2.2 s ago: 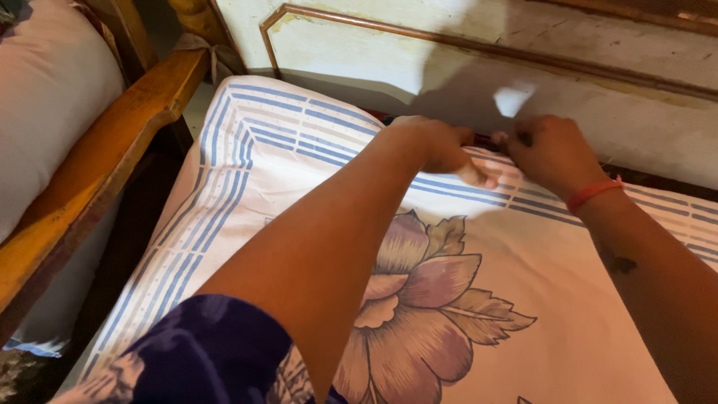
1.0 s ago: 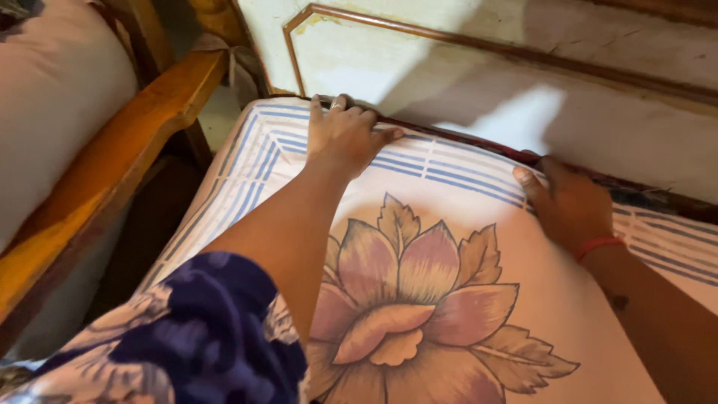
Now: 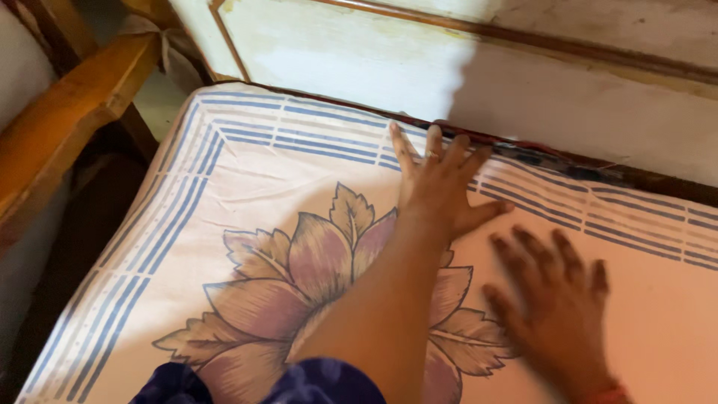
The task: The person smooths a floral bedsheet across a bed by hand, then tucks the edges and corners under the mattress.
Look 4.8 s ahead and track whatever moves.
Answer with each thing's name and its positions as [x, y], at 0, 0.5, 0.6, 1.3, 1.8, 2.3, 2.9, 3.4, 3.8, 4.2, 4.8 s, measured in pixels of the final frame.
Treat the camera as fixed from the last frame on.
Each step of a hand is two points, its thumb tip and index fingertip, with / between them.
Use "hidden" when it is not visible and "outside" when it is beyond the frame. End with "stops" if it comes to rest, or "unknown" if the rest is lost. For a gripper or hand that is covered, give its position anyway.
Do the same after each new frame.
floral bedsheet with striped border: [325, 258] [436, 273] [443, 271] [478, 262] [613, 297] [675, 329] [693, 337] [711, 349] outside outside outside
left hand: [512, 209]/[485, 145] [507, 186]/[478, 139] [512, 181]/[490, 136] [626, 246]/[601, 189] [620, 242]/[607, 186] [646, 247]/[640, 189] outside outside outside outside outside
right hand: [497, 281]/[511, 230] [582, 205]/[603, 182] [582, 205]/[604, 182] [654, 236]/[671, 198] outside outside outside outside outside outside outside

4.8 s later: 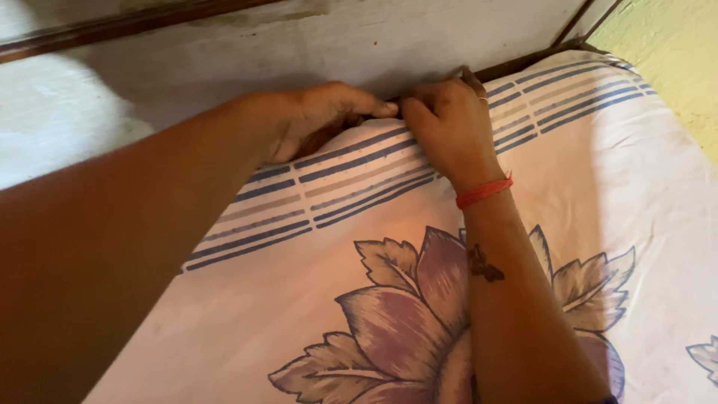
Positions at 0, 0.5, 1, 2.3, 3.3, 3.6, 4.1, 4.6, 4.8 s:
floral bedsheet with striped border: [404, 258] [413, 258] [417, 261] [571, 274] [597, 258] [597, 258] [608, 244] [602, 234] [607, 228]
left hand: [395, 107]/[385, 144] [384, 125]/[378, 149] [364, 148]/[350, 151] [439, 179]/[407, 127] [524, 74]/[510, 86] [556, 56]/[523, 77] [630, 29]/[548, 64] outside/[575, 52] outside/[570, 63]
right hand: [413, 100]/[405, 112] [417, 94]/[418, 88] [389, 101]/[407, 125] [425, 95]/[435, 111] [542, 73]/[598, 59] [553, 77]/[587, 59] [558, 81]/[596, 57] [568, 68]/[588, 56] [571, 68]/[590, 56]

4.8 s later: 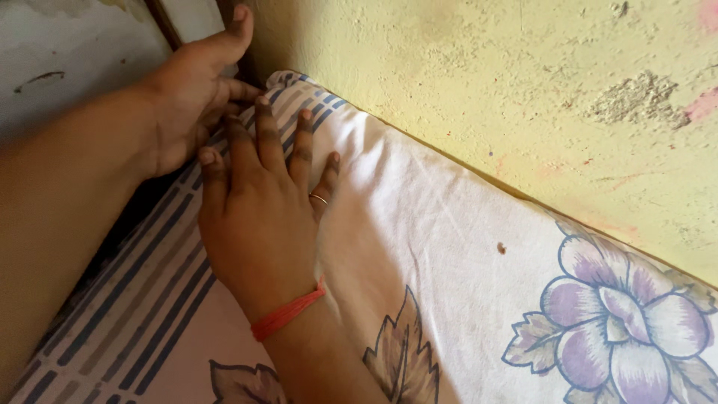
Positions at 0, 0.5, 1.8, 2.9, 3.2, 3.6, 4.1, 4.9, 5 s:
floral bedsheet with striped border: [387, 264] [388, 268] [386, 264] [364, 285] [360, 301] [239, 376] outside outside outside
left hand: [239, 14]/[255, 103] [307, 94]/[283, 122] [333, 80]/[314, 100] [215, 274]/[162, 192] [197, 263]/[159, 169] outside outside outside outside
right hand: [210, 156]/[234, 119] [219, 165]/[243, 114] [211, 171]/[230, 122] [208, 171]/[235, 118] [204, 169]/[231, 121] [167, 181]/[188, 126] outside outside outside

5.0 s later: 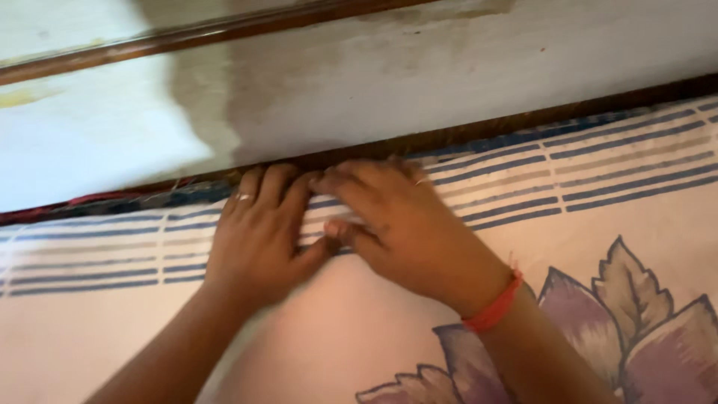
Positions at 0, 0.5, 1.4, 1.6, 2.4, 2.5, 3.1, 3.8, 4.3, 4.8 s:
floral bedsheet with striped border: [376, 309] [369, 314] [334, 333] [313, 323] [299, 324] [284, 321] [124, 385] outside outside outside
left hand: [340, 231]/[310, 174] [290, 308]/[255, 216] [316, 247]/[270, 185] [251, 247]/[216, 188] [118, 272]/[82, 211] [119, 266]/[82, 207] [101, 268]/[78, 218] outside outside outside
right hand: [336, 226]/[327, 179] [327, 239]/[311, 191] [317, 237]/[308, 179] [316, 243]/[307, 183] [318, 237]/[308, 181] [319, 236]/[308, 180] [200, 266]/[193, 196] [25, 300]/[50, 229] [19, 294]/[51, 230] outside

